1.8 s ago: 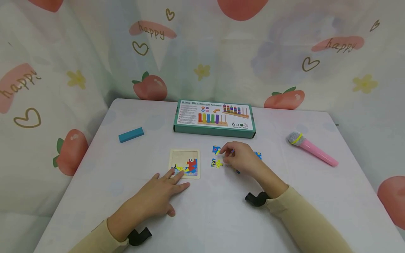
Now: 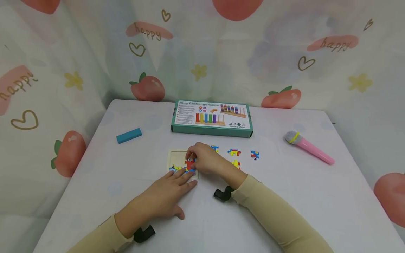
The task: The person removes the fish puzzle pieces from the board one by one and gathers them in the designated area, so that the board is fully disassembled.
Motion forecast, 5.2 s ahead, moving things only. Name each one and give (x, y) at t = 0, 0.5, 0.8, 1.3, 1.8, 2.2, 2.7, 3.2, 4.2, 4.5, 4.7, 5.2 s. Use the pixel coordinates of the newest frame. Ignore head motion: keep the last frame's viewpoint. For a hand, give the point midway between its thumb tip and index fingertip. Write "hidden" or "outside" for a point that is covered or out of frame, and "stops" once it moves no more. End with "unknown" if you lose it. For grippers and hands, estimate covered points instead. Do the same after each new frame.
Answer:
red puzzle piece with fish eye: (190, 164) (190, 165) (189, 165) (204, 163) (239, 165) (254, 166) stops
right hand: (196, 164) (198, 162) (197, 160) (210, 159) (245, 161) (260, 164) (261, 165) (260, 164) (200, 168) (185, 167) (181, 167) (180, 171)

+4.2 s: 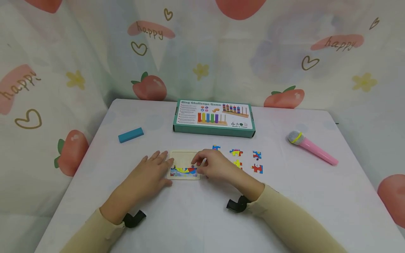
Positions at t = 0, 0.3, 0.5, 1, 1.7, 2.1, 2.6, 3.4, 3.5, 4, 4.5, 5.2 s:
light blue corner puzzle piece: (175, 171) (175, 171) (175, 171) (174, 171) (174, 172) (174, 172) (174, 171) (174, 170) (174, 170) (179, 170) (206, 173) (215, 178)
right hand: (202, 168) (187, 166) (183, 167) (181, 171) (182, 172) (183, 171) (182, 171) (182, 167) (182, 167) (187, 166) (213, 170) (220, 175)

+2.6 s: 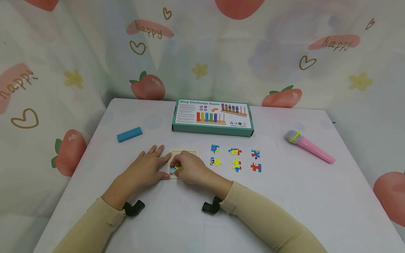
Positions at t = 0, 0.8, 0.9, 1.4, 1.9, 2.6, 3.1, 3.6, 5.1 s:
light blue corner puzzle piece: (173, 170) (173, 170) (173, 169) (178, 169) (206, 172) (214, 177) stops
right hand: (181, 170) (181, 166) (181, 166) (186, 166) (212, 169) (219, 174) (224, 161) (198, 167) (188, 167)

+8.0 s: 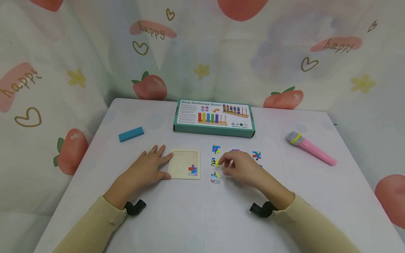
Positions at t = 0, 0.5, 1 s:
right hand: (228, 169) (197, 171) (196, 173)

